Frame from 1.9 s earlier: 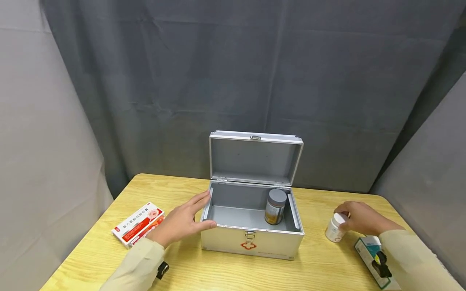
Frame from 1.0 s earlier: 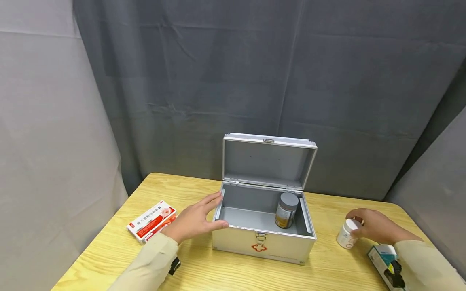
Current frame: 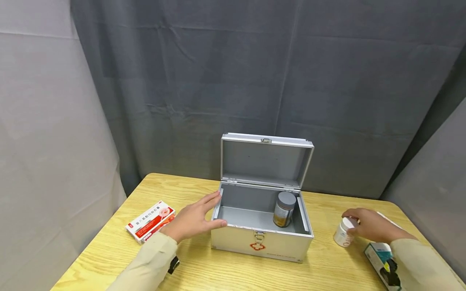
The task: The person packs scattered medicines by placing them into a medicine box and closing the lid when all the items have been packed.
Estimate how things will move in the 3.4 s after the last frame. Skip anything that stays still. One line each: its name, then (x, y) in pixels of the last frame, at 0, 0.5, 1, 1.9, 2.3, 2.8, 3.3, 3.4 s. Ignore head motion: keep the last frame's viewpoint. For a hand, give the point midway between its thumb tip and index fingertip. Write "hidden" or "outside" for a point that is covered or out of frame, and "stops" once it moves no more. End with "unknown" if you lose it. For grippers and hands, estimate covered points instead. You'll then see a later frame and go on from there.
small white pill bottle: (344, 232) (343, 232) (344, 233) (338, 220) (333, 213) (330, 208) (321, 200) hidden
right hand: (348, 222) (346, 222) (347, 222) (341, 213) (337, 208) (334, 202) (328, 197) unknown

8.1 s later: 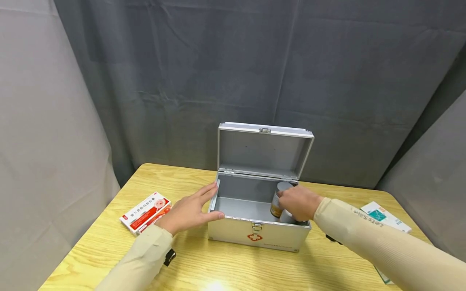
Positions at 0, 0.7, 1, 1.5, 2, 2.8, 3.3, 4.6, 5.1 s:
right hand: (294, 210) (300, 209) (300, 207) (314, 205) (345, 198) (393, 207) (406, 221) (403, 233) (402, 232)

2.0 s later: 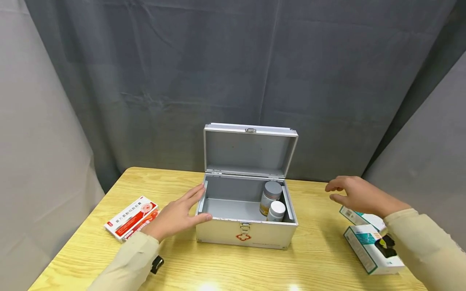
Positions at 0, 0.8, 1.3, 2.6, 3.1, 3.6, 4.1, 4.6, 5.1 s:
white and teal medicine carton: (360, 217) (360, 217) (360, 217) (370, 215) (370, 214) (371, 216) (369, 216) stops
right hand: (329, 194) (373, 200) (386, 213) (384, 225) (383, 224) (381, 226) stops

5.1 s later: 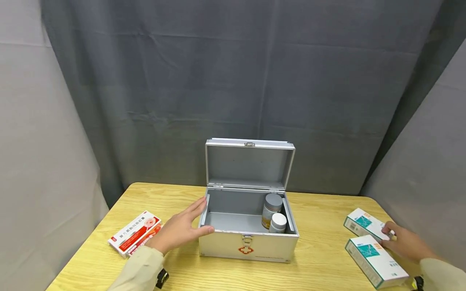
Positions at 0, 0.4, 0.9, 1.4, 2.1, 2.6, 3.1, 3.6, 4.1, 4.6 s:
white and teal medicine carton: (368, 226) (367, 226) (369, 224) (371, 225) (367, 224) (368, 225) (369, 225) (368, 225) (368, 225) (366, 213)
right hand: (383, 237) (382, 233) (389, 221) (381, 214) (368, 212) (370, 213) (369, 213) (368, 213) (368, 213) (367, 202)

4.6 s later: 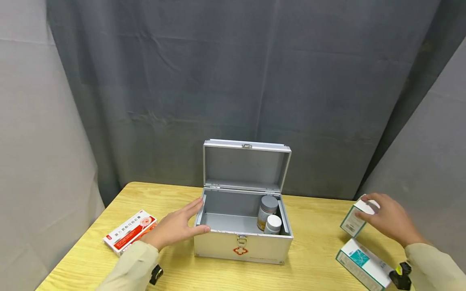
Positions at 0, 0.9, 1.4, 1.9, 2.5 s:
white and teal medicine carton: (359, 216) (353, 217) (336, 214) (324, 211) (289, 202)
right hand: (360, 206) (357, 203) (338, 205) (325, 205) (290, 197)

